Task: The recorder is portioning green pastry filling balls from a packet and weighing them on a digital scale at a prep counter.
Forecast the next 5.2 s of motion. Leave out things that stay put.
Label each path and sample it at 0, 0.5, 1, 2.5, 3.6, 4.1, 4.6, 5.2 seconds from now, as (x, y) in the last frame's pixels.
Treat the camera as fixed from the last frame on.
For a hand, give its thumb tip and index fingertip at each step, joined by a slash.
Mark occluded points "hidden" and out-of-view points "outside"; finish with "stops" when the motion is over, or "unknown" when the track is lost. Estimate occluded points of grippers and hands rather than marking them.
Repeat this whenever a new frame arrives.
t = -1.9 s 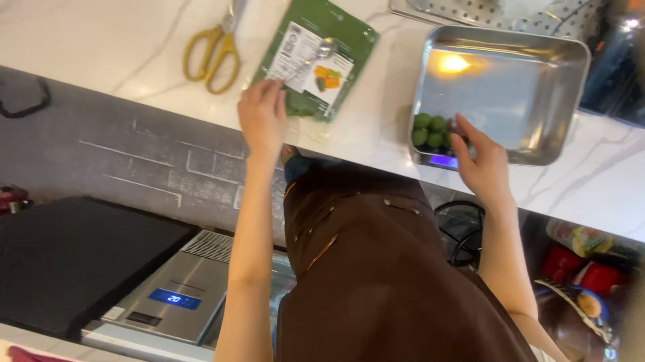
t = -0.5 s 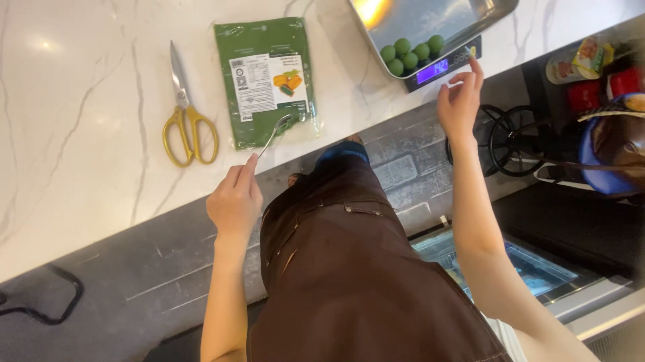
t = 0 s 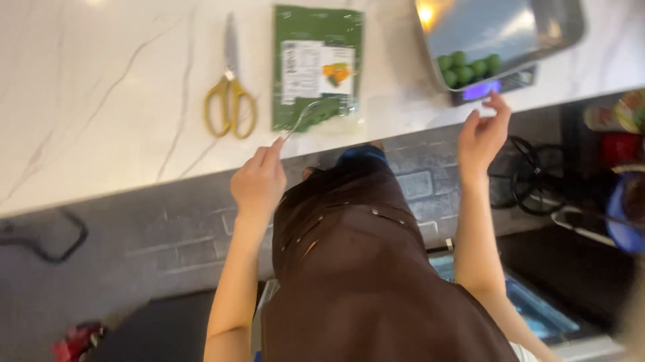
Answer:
small metal spoon: (298, 120) (285, 135) (292, 136) (293, 139) (303, 84) (313, 89) stops
rough lump of green filling: hidden hidden (303, 127) (314, 131) (447, 84) (504, 36) (486, 38) (486, 38)
left hand: (274, 157)/(280, 139) (271, 175)/(270, 148) (277, 164)/(274, 149) (266, 171)/(273, 146) (282, 103)/(285, 93) (327, 95)/(331, 82) (322, 104)/(322, 88) (297, 97)/(295, 93)
right hand: (468, 113)/(487, 90) (319, 145)/(315, 144) (311, 143)/(320, 141) (313, 132)/(313, 132) (441, 90)/(460, 68) (504, 41)/(497, 20) (526, 17)/(519, 3) (567, 43)/(573, 25)

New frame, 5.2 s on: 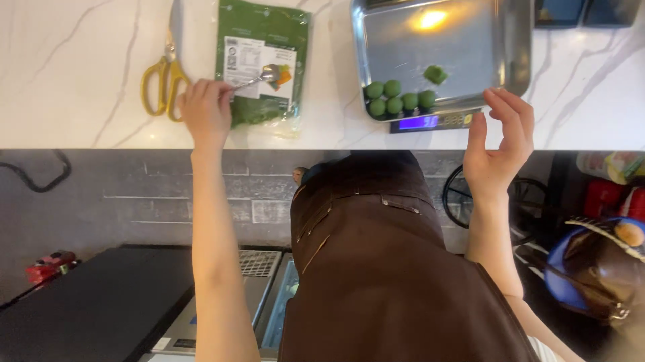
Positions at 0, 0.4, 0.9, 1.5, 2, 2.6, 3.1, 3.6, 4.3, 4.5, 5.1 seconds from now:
small metal spoon: (247, 83) (204, 102) (212, 138) (224, 143) (221, 149) (272, 143) (292, 126) (245, 83) (236, 89) (233, 92) (241, 86)
small bit of green filling: hidden hidden hidden hidden (240, 137) (297, 117) (333, 111) (430, 78) hidden hidden hidden
left hand: (228, 91)/(226, 87) (186, 123)/(184, 117) (195, 167)/(195, 146) (209, 171)/(209, 149) (202, 168)/(207, 160) (257, 171)/(259, 156) (275, 159)/(275, 143) (228, 94)/(231, 89) (213, 115)/(213, 99) (216, 122)/(218, 106) (215, 108)/(215, 96)
right hand: (480, 113)/(486, 97) (369, 156)/(366, 145) (266, 165)/(257, 152) (266, 160)/(258, 147) (265, 147)/(268, 132) (297, 120)/(302, 112) (330, 113)/(337, 107) (430, 82)/(433, 69) (470, 101)/(482, 79) (469, 106)/(482, 85) (445, 107)/(453, 87)

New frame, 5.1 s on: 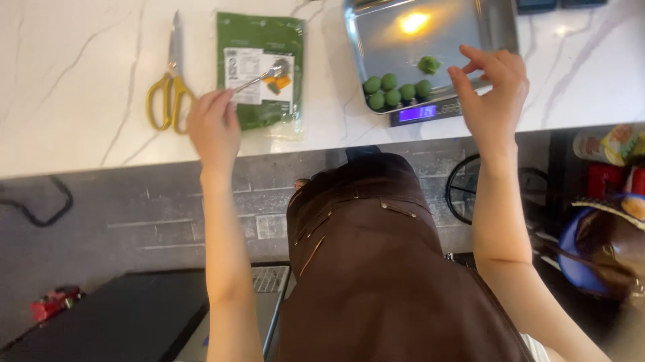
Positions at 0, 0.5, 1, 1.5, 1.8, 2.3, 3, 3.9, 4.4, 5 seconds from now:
small metal spoon: (253, 81) (266, 84) (257, 133) (263, 135) (266, 137) (271, 139) (278, 165) (262, 87) (259, 86) (248, 153)
small bit of green filling: hidden hidden hidden hidden hidden (279, 128) (280, 133) (436, 60) hidden hidden
left hand: (230, 105)/(230, 92) (253, 95)/(247, 91) (247, 158)/(246, 146) (253, 166)/(252, 153) (259, 170)/(255, 150) (262, 166)/(260, 157) (275, 182)/(276, 179) (252, 102)/(251, 99) (249, 104)/(247, 98) (241, 174)/(236, 158)
right hand: (452, 76)/(459, 54) (348, 129)/(345, 110) (300, 157)/(289, 141) (298, 155)/(289, 135) (298, 152)/(290, 133) (299, 150)/(290, 132) (285, 137)/(280, 125) (436, 58)/(439, 51) (381, 98)/(378, 80) (282, 162)/(273, 147)

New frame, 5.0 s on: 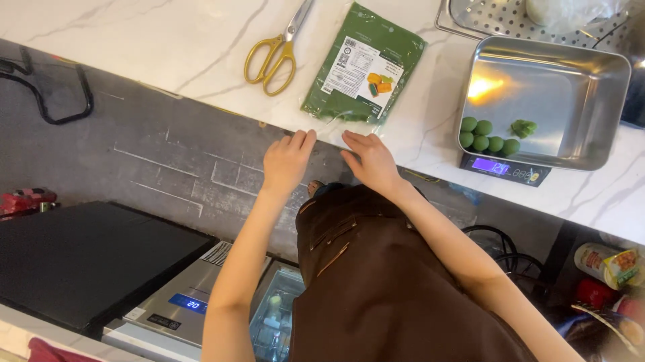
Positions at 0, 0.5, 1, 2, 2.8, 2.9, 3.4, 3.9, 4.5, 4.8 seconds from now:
small metal spoon: (321, 132) (322, 131) (324, 138) (373, 75) (384, 68) (385, 69) (377, 70) (360, 78) (346, 123) (356, 124)
small bit of green filling: hidden hidden (350, 132) (538, 137) hidden hidden hidden hidden hidden hidden
left hand: (304, 147)/(309, 130) (303, 156)/(308, 139) (307, 145)/(306, 145) (353, 77)/(357, 72) (348, 88)/(364, 67) (349, 90)/(364, 69) (340, 96)/(352, 80) (340, 82)/(335, 77) (325, 136)/(333, 126) (333, 144)/(344, 126)
right hand: (344, 154)/(343, 137) (344, 150)/(345, 140) (350, 139)/(352, 132) (539, 145)/(544, 128) (566, 142)/(575, 128) (564, 140)/(570, 128) (557, 141)/(561, 129) (409, 164)/(409, 147) (376, 152)/(367, 133) (389, 136)/(388, 129)

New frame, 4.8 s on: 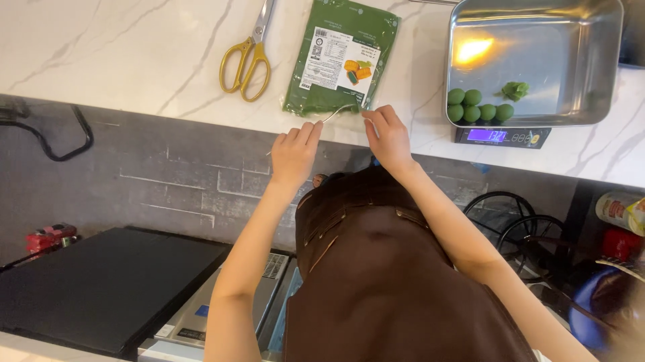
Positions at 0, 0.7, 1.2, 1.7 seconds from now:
small metal spoon: (330, 118) (337, 118) (326, 127) (314, 139)
small bit of green filling: hidden (352, 112) (345, 119) (334, 114)
left hand: (311, 142)/(318, 122) (321, 138)/(322, 129) (305, 139)/(312, 135) (299, 154)/(301, 146)
right hand: (368, 123)/(365, 116) (373, 122)/(371, 118) (365, 124)/(367, 112) (377, 121)/(382, 113)

